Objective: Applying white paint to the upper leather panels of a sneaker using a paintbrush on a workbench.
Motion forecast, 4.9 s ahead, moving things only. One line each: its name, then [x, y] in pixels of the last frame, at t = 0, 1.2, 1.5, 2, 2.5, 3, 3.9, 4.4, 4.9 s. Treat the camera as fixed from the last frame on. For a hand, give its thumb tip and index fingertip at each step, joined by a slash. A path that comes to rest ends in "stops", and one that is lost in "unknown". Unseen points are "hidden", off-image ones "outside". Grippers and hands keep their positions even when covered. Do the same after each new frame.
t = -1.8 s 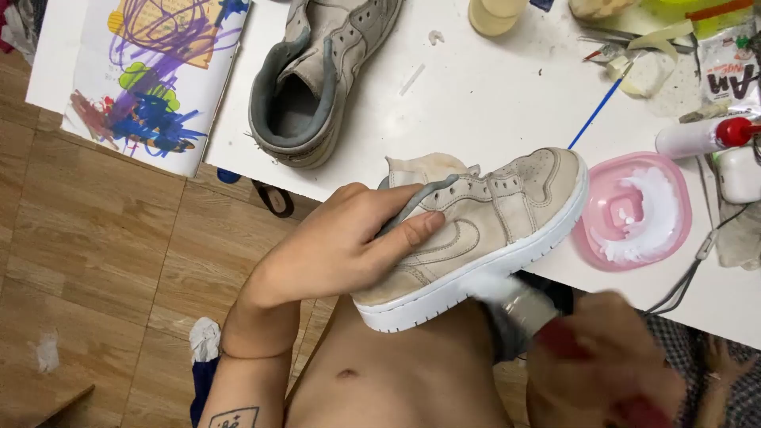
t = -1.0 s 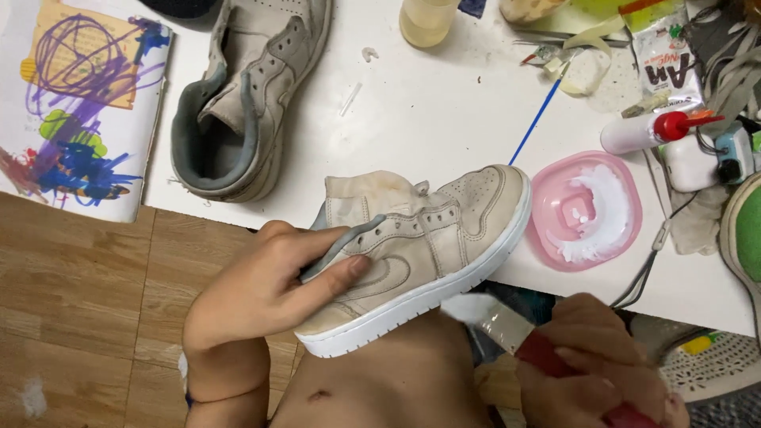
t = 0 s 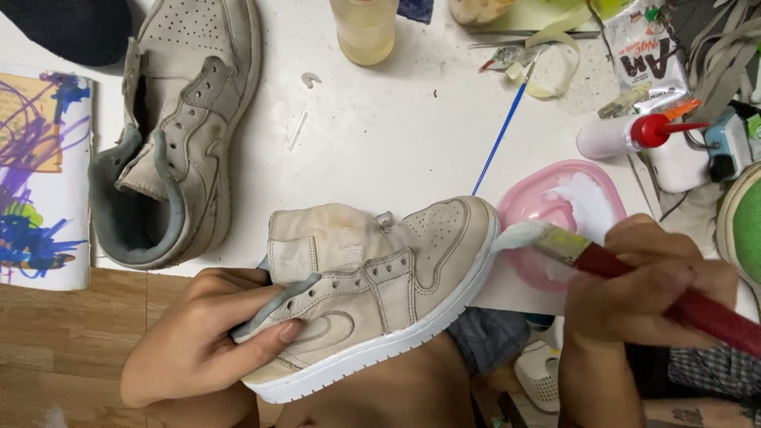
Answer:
beige sneaker with white sole: [375, 294] [374, 288] [374, 288] [380, 291] [384, 294] [385, 295] [374, 289] [381, 287] [360, 349]
wide paintbrush with red handle: [636, 283] [645, 225] [639, 238] [626, 303] [623, 266] [637, 276] [631, 215] [645, 268] [609, 382]
left hand: [296, 327]/[270, 338] [295, 322]/[254, 331] [292, 326]/[273, 326] [300, 336]/[276, 335] [311, 342]/[287, 342] [310, 344]/[286, 342] [288, 320]/[253, 327] [295, 315]/[262, 325] [306, 338]/[288, 353]
right hand: [682, 259]/[661, 274] [680, 183]/[653, 216] [664, 193]/[646, 228] [669, 241]/[645, 294] [638, 231]/[640, 256] [663, 234]/[662, 262] [657, 175]/[625, 217] [664, 218]/[629, 245] [641, 396]/[613, 393]

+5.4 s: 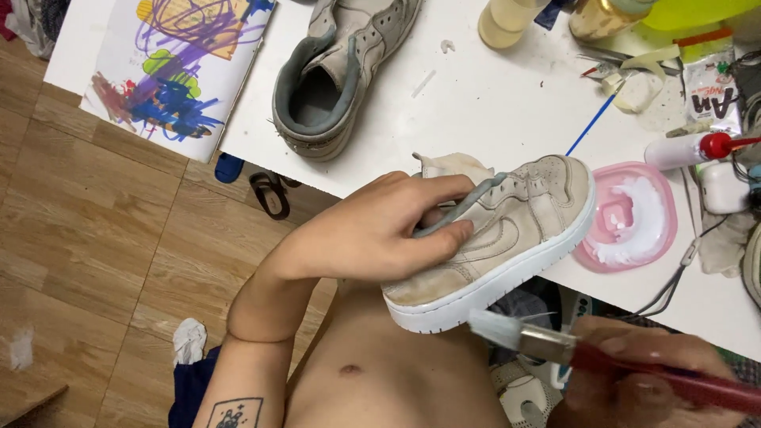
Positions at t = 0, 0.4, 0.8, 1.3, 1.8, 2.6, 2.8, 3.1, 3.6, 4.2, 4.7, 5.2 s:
beige sneaker with white sole: [497, 241] [495, 238] [498, 239] [497, 242] [504, 240] [508, 237] [508, 238] [507, 232] [503, 230] [496, 226] [487, 221] [478, 221]
wide paintbrush with red handle: [618, 366] [633, 320] [639, 336] [620, 378] [581, 411] [617, 375] [634, 332] [594, 369] [645, 344] [709, 271] [711, 273] [716, 245]
left hand: [472, 230]/[459, 231] [468, 231]/[446, 234] [468, 240]/[445, 237] [475, 246]/[453, 243] [477, 250]/[459, 247] [474, 249]/[456, 248] [469, 248]/[450, 248] [462, 243]/[433, 247] [449, 241]/[422, 245] [436, 233]/[425, 236] [427, 220]/[406, 220] [416, 210]/[395, 208]
right hand: [667, 353]/[606, 350] [669, 292]/[685, 315] [672, 312]/[655, 335] [654, 338]/[614, 362] [663, 371]/[616, 362] [653, 344]/[628, 362] [657, 332]/[637, 325] [625, 352]/[615, 350] [663, 335]/[638, 316] [754, 260]/[710, 275] [760, 263]/[715, 272] [757, 218]/[696, 243]

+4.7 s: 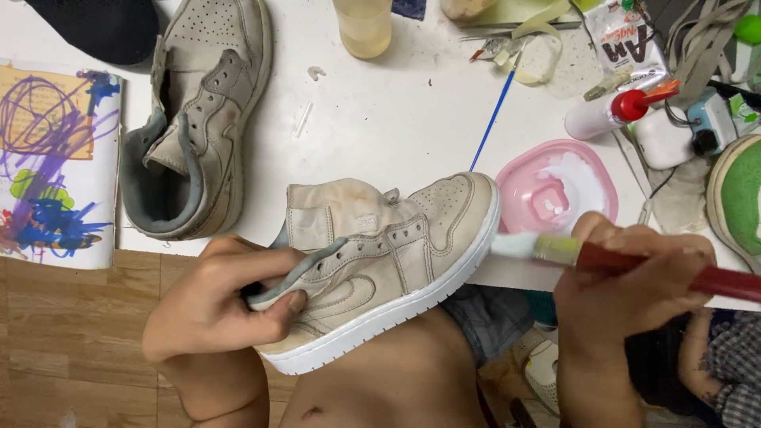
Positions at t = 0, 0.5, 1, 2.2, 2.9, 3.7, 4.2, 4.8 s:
beige sneaker with white sole: [380, 271] [380, 266] [373, 262] [379, 259] [396, 257] stops
wide paintbrush with red handle: [636, 266] [634, 235] [635, 187] [630, 267] [594, 321] [613, 262] [612, 222] [612, 268]
left hand: [306, 295]/[288, 299] [299, 282]/[280, 284] [291, 276]/[279, 274] [295, 282]/[289, 278] [324, 306]/[338, 290] [333, 316]/[347, 300] [334, 316]/[344, 302] [339, 315]/[351, 306]
right hand: [677, 253]/[644, 259] [665, 200]/[618, 231] [631, 162]/[615, 201] [606, 261]/[595, 247] [588, 301]/[574, 293] [652, 240]/[598, 256] [632, 188]/[603, 219] [630, 242]/[604, 256]

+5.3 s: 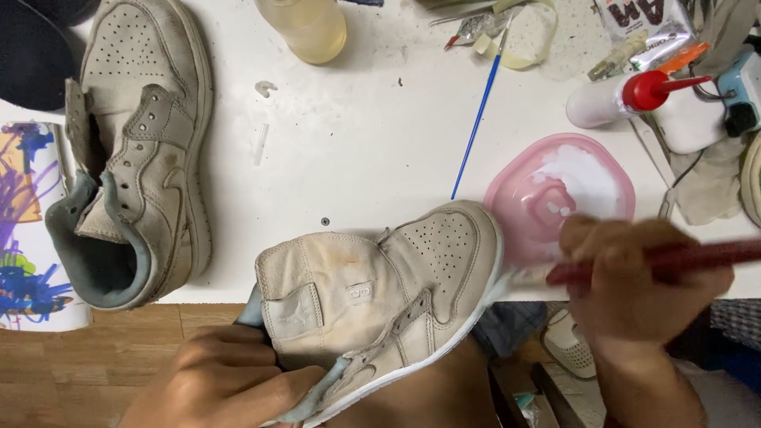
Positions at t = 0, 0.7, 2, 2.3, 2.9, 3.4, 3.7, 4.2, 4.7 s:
beige sneaker with white sole: [378, 311] [379, 311] [375, 315] [377, 315] [376, 320] [378, 321] [378, 320] [377, 318] [371, 340]
wide paintbrush with red handle: [624, 266] [618, 316] [620, 334] [594, 381] [606, 388] [555, 404] [569, 406] [521, 422] [582, 421]
left hand: [306, 406]/[330, 376] [305, 402]/[322, 374] [294, 419]/[321, 379] [299, 418]/[320, 374] [305, 417]/[323, 388] [308, 415]/[325, 389] [306, 421]/[323, 394] [306, 412]/[321, 387] [308, 412]/[322, 380]
right hand: [610, 250]/[617, 280] [638, 291]/[614, 295] [652, 353]/[632, 313] [627, 389]/[593, 343] [622, 402]/[599, 358] [552, 401]/[573, 377] [565, 379]/[597, 406] [515, 404]/[533, 416] outside/[597, 394]

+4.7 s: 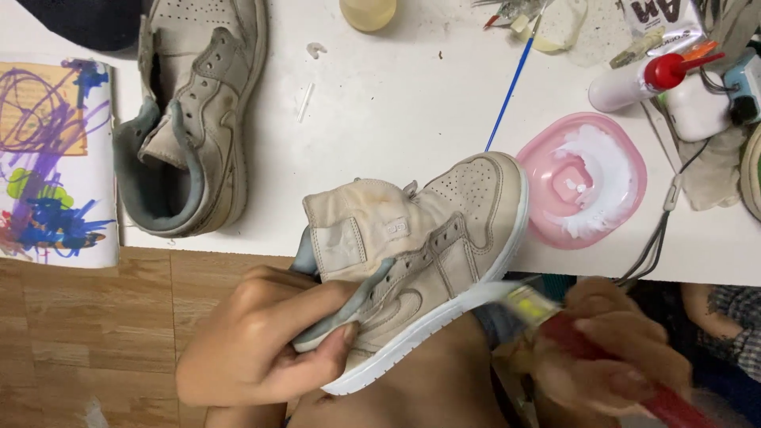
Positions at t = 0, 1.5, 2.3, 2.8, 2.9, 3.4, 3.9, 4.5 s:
beige sneaker with white sole: [413, 271] [402, 313] [392, 324] [395, 314] [396, 308] [397, 291] [396, 283] [401, 275]
wide paintbrush with red handle: [601, 357] outside [468, 407] [600, 378] [648, 342] [730, 271] [711, 299] [548, 404]
left hand: [354, 328]/[365, 306] [360, 313]/[327, 332] [359, 311]/[342, 319] [358, 302]/[335, 316] [359, 300]/[334, 314] [349, 285]/[311, 307] [344, 286]/[318, 303] [346, 278]/[306, 298]
right hand: [641, 372]/[613, 337] outside/[508, 425] [506, 411]/[491, 404] [611, 371]/[576, 336] [688, 330]/[645, 337] outside/[718, 255] [721, 287]/[687, 300] [572, 426]/[554, 370]

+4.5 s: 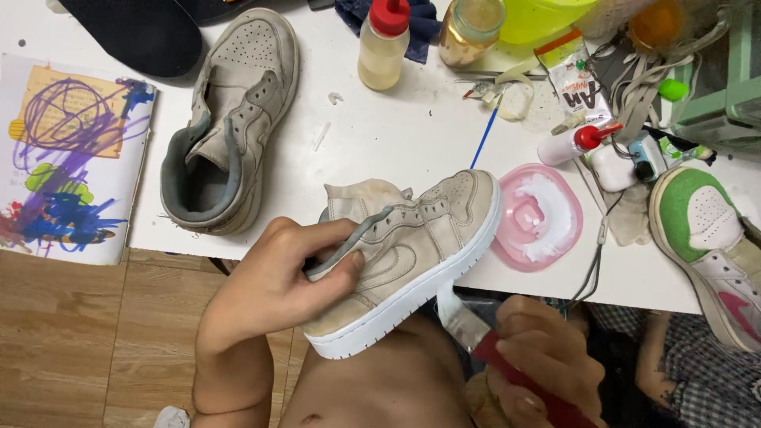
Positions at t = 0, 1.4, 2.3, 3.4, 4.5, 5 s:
beige sneaker with white sole: [402, 259] [398, 271] [392, 275] [390, 275] [398, 265] [400, 261]
wide paintbrush with red handle: [517, 369] [539, 366] [487, 382] [438, 413] [538, 343] [568, 321]
left hand: [356, 261]/[322, 275] [367, 275]/[346, 283] [373, 276]/[355, 282] [371, 273]/[355, 279] [361, 268]/[333, 280] [358, 264]/[333, 276]
right hand: [536, 380]/[520, 343] [577, 397]/[519, 358] [501, 398]/[497, 372] [460, 383]/[452, 381] [544, 339]/[558, 324] [568, 320]/[538, 311]

